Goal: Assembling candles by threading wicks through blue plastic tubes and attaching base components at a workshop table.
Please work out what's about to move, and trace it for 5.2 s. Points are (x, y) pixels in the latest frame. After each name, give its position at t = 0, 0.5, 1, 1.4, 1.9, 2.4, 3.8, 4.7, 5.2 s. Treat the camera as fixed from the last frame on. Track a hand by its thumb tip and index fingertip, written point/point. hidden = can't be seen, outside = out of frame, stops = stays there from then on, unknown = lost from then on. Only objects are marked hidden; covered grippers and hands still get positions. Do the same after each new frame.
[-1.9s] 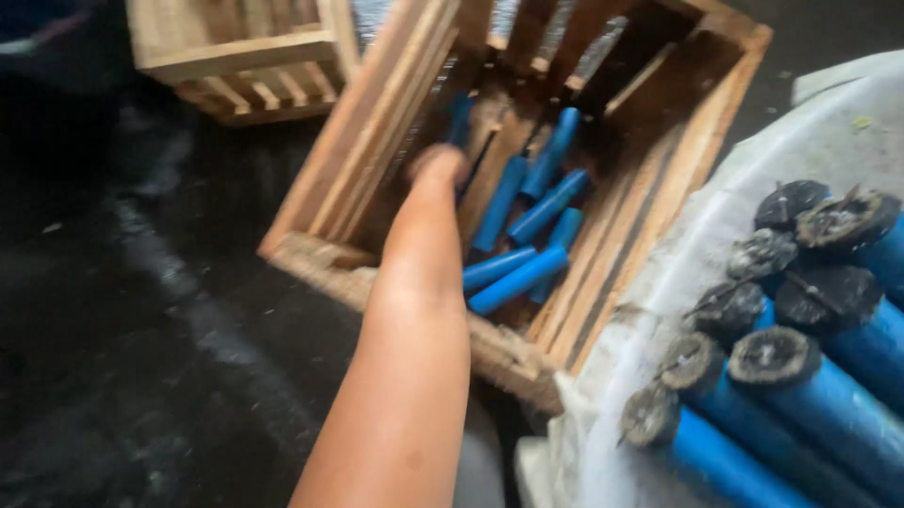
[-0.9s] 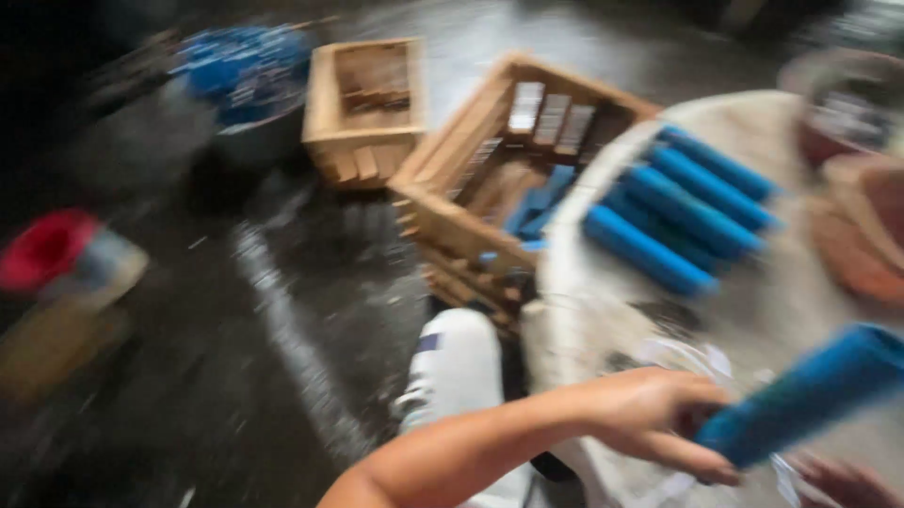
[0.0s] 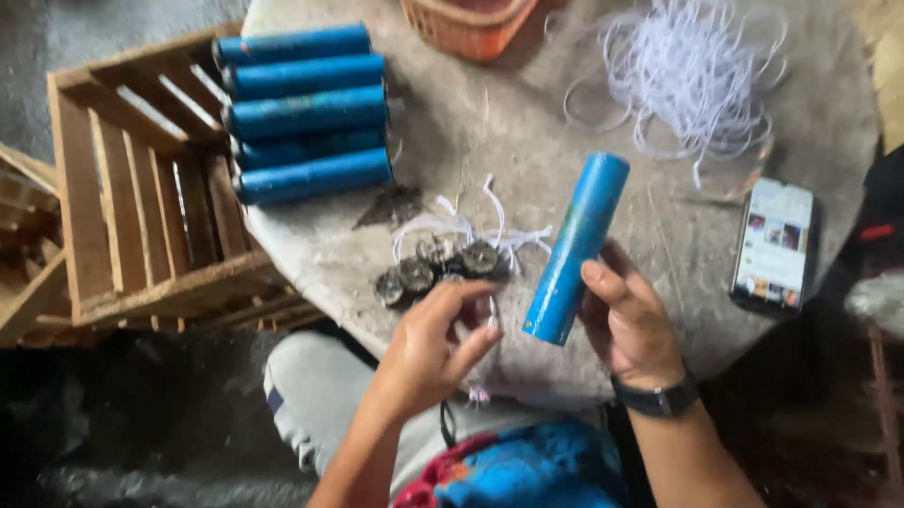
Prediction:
blue plastic tube: (576, 248) (572, 286) (606, 297) (595, 308) (593, 299) (604, 305) (604, 305) (608, 312) (727, 247)
round black base cap: hidden hidden hidden hidden hidden (470, 216) (652, 308) (642, 302) (781, 162)
white string wick: hidden hidden hidden hidden hidden (497, 251) hidden hidden (689, 321)
left hand: (496, 329)/(498, 287) (581, 337)/(564, 256) (447, 230)/(439, 213) (407, 266)/(406, 248) (479, 256)/(483, 253) (481, 249)/(475, 203) (623, 346)/(639, 275) (648, 352)/(661, 270) (570, 396)/(569, 335)
right hand: (588, 265)/(582, 239) (580, 328)/(583, 307) (558, 323)/(574, 285) (554, 333)/(577, 273) (576, 347)/(611, 289) (697, 323)/(706, 246) (665, 349)/(668, 274) (617, 329)/(658, 292) (802, 202)/(741, 180)

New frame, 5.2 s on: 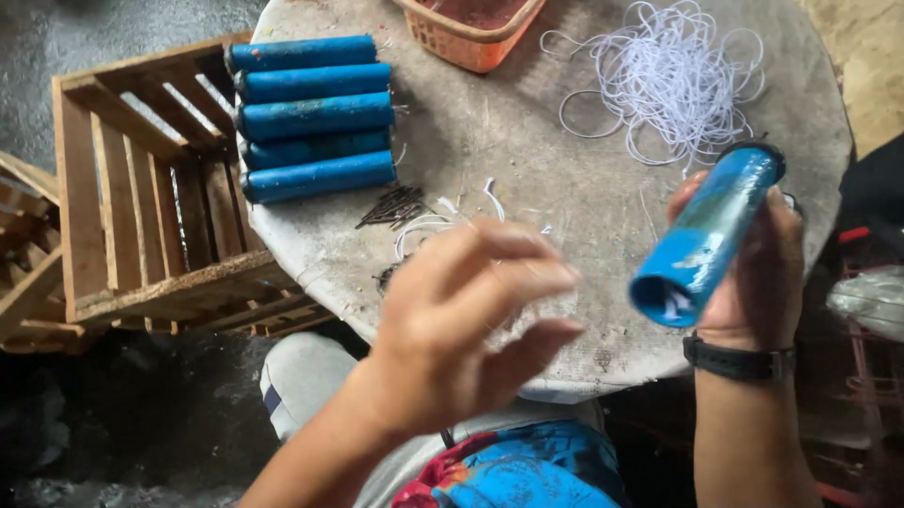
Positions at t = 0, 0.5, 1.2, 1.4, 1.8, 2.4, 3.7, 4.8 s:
blue plastic tube: (709, 236) (697, 239) (690, 250) (685, 254) (660, 257) (576, 284) (486, 152) (486, 152)
round black base cap: (753, 155) (730, 160) (728, 166) (721, 167) (789, 203) (717, 237) (546, 325) (541, 315)
white string wick: (677, 302) (656, 310) (627, 321) (625, 326) (655, 289) (690, 244) (619, 273) (588, 302)
left hand: (576, 329)/(573, 282) (604, 333)/(626, 322) (590, 352)/(606, 341) (590, 355)/(603, 348) (576, 357)/(544, 265) (504, 326)/(500, 271) (530, 330)/(534, 317) (557, 309)/(554, 288)
right hand: (772, 188)/(719, 173) (748, 190)/(704, 177) (748, 198)/(703, 178) (740, 200)/(699, 180) (733, 250)/(800, 192) (742, 250)/(738, 225) (569, 342)/(552, 324) (616, 317)/(614, 305)

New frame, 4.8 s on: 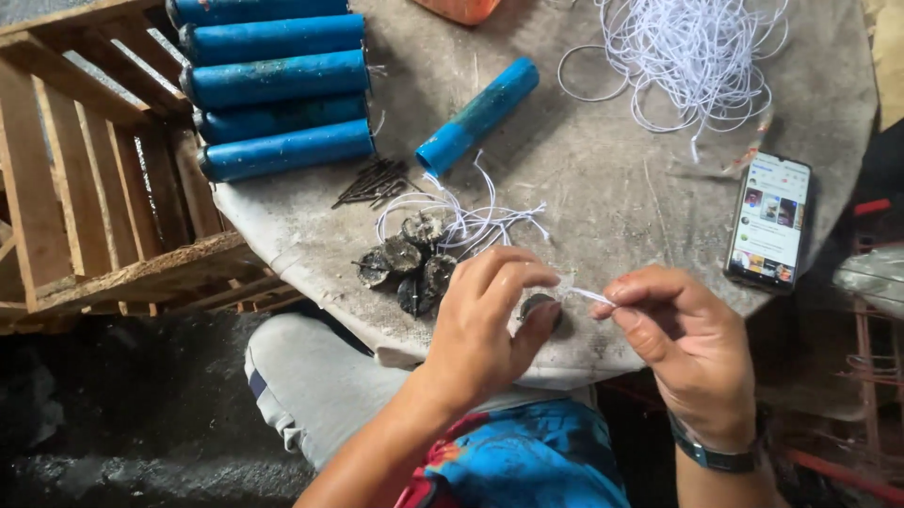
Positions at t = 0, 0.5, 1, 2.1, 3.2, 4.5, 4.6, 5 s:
white string wick: (590, 296) (566, 313) (557, 304) (540, 305) stops
left hand: (555, 304)/(553, 282) (562, 317)/(558, 318) (555, 316)/(555, 316) (532, 328)/(540, 323) (523, 323)/(529, 322) (540, 332)/(539, 325) (536, 329)/(541, 322) (532, 327)/(537, 327)
right hand: (621, 312)/(620, 299) (592, 330)/(596, 317) (582, 329)/(586, 321) (565, 346)/(571, 330) (565, 337)/(569, 330) (569, 339)/(573, 333) (569, 336)/(572, 332) (560, 346)/(566, 333)

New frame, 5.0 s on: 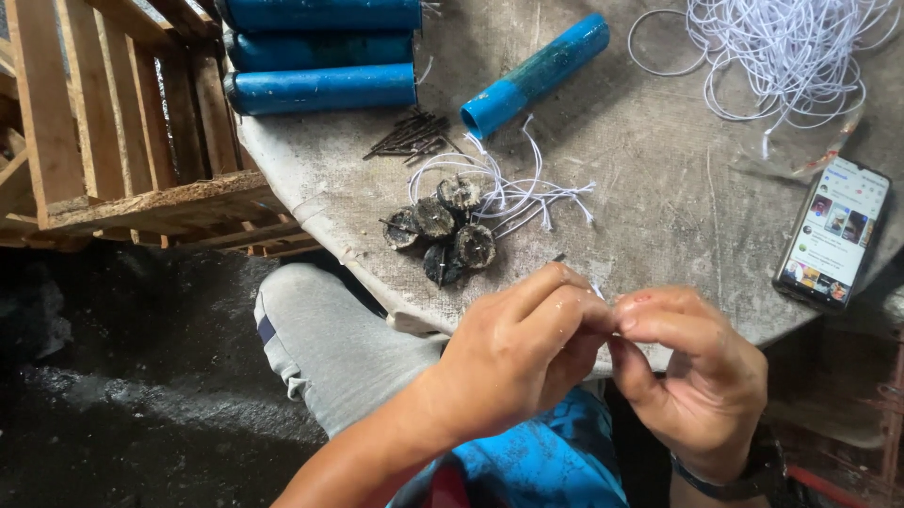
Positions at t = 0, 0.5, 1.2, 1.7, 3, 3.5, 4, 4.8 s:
white string wick: (600, 296) (607, 310) (595, 295) (617, 319) (613, 324) (604, 299) (597, 288) (612, 327)
right hand: (618, 342)/(627, 329) (617, 343)/(632, 333) (621, 329)/(621, 323) (630, 338)/(636, 326) (630, 328)/(628, 320) (630, 329)/(630, 317) (625, 329)/(631, 325) (612, 340)/(632, 330)

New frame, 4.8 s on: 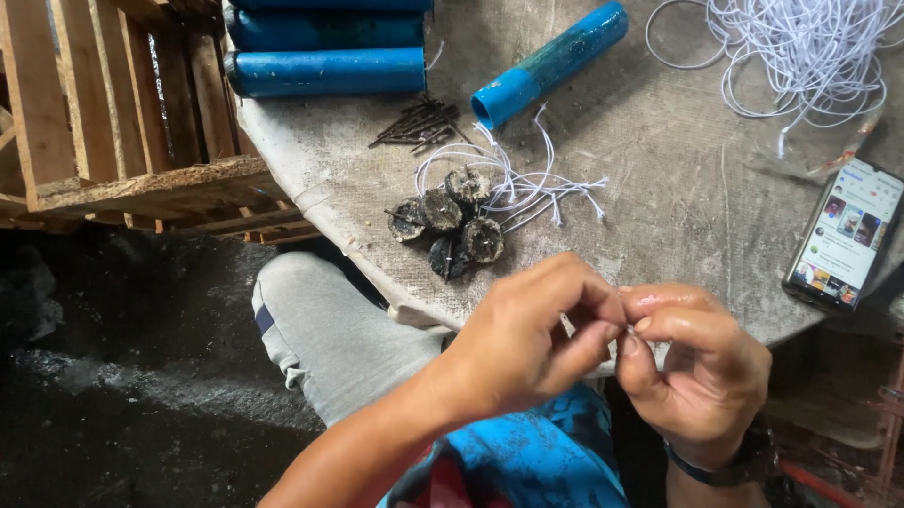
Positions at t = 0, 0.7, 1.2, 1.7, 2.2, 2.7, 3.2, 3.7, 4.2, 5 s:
white string wick: (627, 327) (607, 285) (641, 311) (618, 292) (638, 332) (633, 327) (630, 333) (637, 328) (637, 335) (654, 326)
left hand: (611, 323)/(609, 321) (607, 314)/(613, 313) (612, 320)/(611, 315) (609, 320)/(622, 319) (619, 327)/(618, 324) (617, 326)/(626, 328) (613, 326)/(612, 322) (617, 324)/(633, 316) (617, 331)/(619, 324) (644, 311)/(647, 312)
right hand: (626, 340)/(647, 330) (637, 334)/(647, 323) (636, 343)/(667, 318) (641, 336)/(647, 327) (634, 350)/(655, 347) (640, 336)/(648, 333) (631, 342)/(649, 336) (646, 338)/(658, 328) (640, 344)/(656, 336) (664, 333)/(666, 328)

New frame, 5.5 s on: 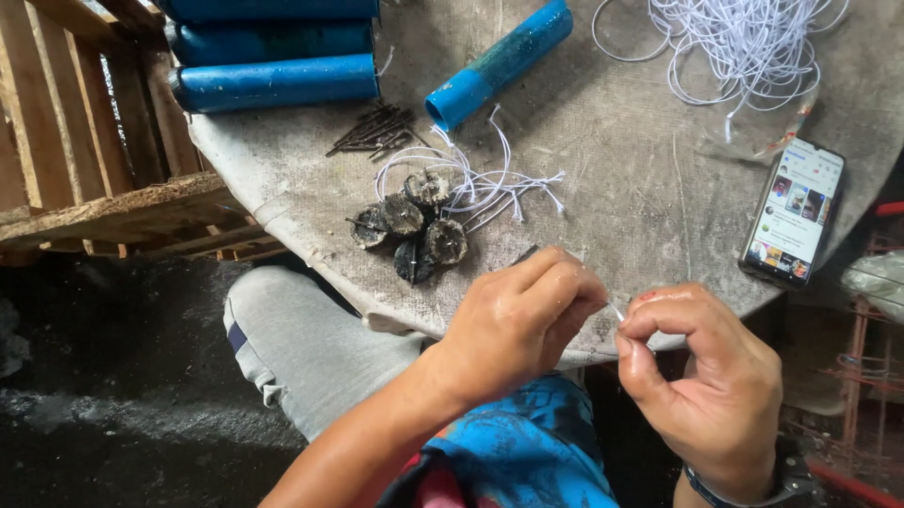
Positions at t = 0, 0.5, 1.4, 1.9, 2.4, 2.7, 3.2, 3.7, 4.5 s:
blue plastic tube: (499, 63) (499, 63) (499, 63) (499, 63) (495, 78) (523, 65) (587, 126) (593, 216) (551, 253)
round black base cap: hidden hidden (575, 336) (413, 356) (255, 194) hidden hidden (489, 230) (455, 196)
white string wick: (617, 313) (614, 310) (660, 324) (628, 271) (538, 213) hidden hidden (542, 221) hidden
left hand: (595, 293)/(589, 298) (587, 293)/(583, 301) (588, 322)/(585, 320) (400, 388)/(434, 312) (384, 266)/(231, 146) unknown
right hand: (628, 330)/(630, 334) (633, 330)/(643, 324) (761, 306)/(756, 313) (861, 163)/(819, 180) (512, 101)/(469, 50) (527, 92)/(516, 37) (567, 164)/(589, 97) (571, 234)/(607, 169) (521, 273)/(540, 197)

